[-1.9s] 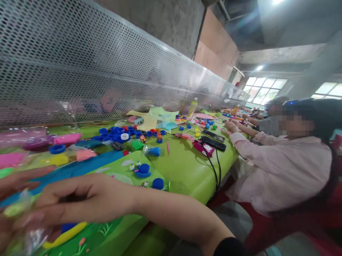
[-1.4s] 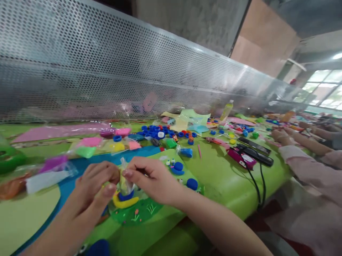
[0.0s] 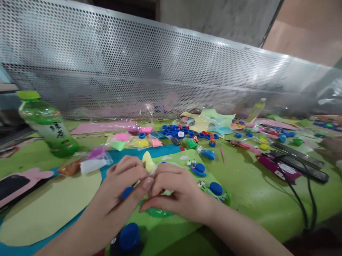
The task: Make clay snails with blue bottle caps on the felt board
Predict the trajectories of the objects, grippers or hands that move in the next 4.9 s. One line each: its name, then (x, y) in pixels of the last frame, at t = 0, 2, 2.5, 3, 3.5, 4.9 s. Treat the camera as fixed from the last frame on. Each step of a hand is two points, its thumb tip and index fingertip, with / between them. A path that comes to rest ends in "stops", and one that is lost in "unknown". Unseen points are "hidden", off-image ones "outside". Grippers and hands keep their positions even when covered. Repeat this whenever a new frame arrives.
bag of pale yellow clay: (149, 166) (154, 173) (150, 177) (147, 175) (149, 174) (145, 175)
left hand: (146, 179)/(142, 197) (132, 178)/(139, 192) (152, 183)/(156, 158) (142, 180)/(148, 160) (143, 181)/(149, 158) (145, 179)/(154, 160)
right hand: (143, 207)/(161, 205) (171, 175)/(179, 185) (169, 175)/(167, 174) (159, 179)/(157, 178) (161, 180)/(159, 181) (158, 175)/(157, 179)

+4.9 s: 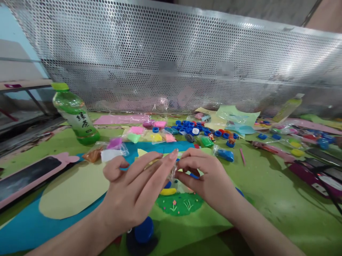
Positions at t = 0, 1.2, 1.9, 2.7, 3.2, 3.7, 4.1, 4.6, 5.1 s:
bag of pale yellow clay: (162, 171) hidden hidden hidden (139, 155) stops
small pale clay ball: hidden hidden hidden (171, 167) (170, 166) (171, 165) (171, 165) (160, 151) (167, 159)
left hand: (161, 174)/(174, 156) (138, 139)/(138, 128) (166, 172)/(173, 153) (163, 166)/(176, 149) (163, 165)/(170, 139) (165, 163)/(167, 134) (165, 164)/(173, 136) (156, 150)/(160, 130) (166, 160)/(164, 159)
right hand: (174, 172)/(173, 176) (196, 141)/(198, 146) (173, 165)/(179, 169) (167, 170)/(170, 175) (169, 169)/(169, 172) (178, 161)/(177, 164) (174, 166)/(171, 170) (189, 152)/(189, 157) (177, 159)/(179, 163)

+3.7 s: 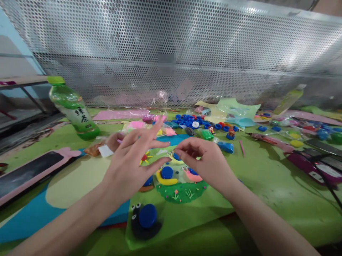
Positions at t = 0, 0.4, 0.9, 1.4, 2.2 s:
small pale clay ball: (171, 156) (171, 156) (161, 143) (167, 150) hidden
left hand: (165, 154)/(167, 125) (165, 155)/(172, 126) (156, 142)/(160, 122) (166, 152)/(164, 151) (155, 145)/(152, 147)
right hand: (178, 152)/(177, 155) (174, 158)/(172, 161) (189, 144)/(189, 148) (177, 150)/(179, 154) (173, 157)/(174, 158)

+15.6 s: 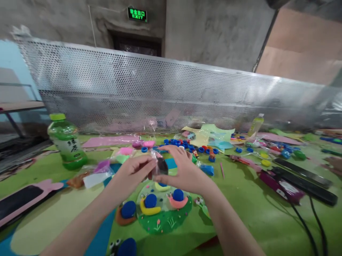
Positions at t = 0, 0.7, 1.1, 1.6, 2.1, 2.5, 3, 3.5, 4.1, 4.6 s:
bag of black clay: (160, 165) (154, 179) (154, 171) (158, 161) (158, 159) (152, 167) (154, 167) (156, 168) (153, 173) (157, 169)
left hand: (157, 161)/(151, 177) (154, 164)/(149, 176) (152, 162)/(148, 176) (150, 163)/(144, 177) (150, 167)/(152, 165) (150, 168)/(152, 168) (152, 166)/(154, 169) (151, 165)/(152, 168) (149, 171)/(149, 178) (147, 162)/(150, 164)
right hand: (156, 176)/(158, 154) (154, 173)/(159, 181) (157, 173)/(166, 180) (166, 165)/(173, 171) (161, 171)/(162, 177) (158, 174)/(155, 178) (159, 173)/(165, 177) (161, 170)/(166, 177) (158, 174)/(163, 181) (166, 167)/(171, 172)

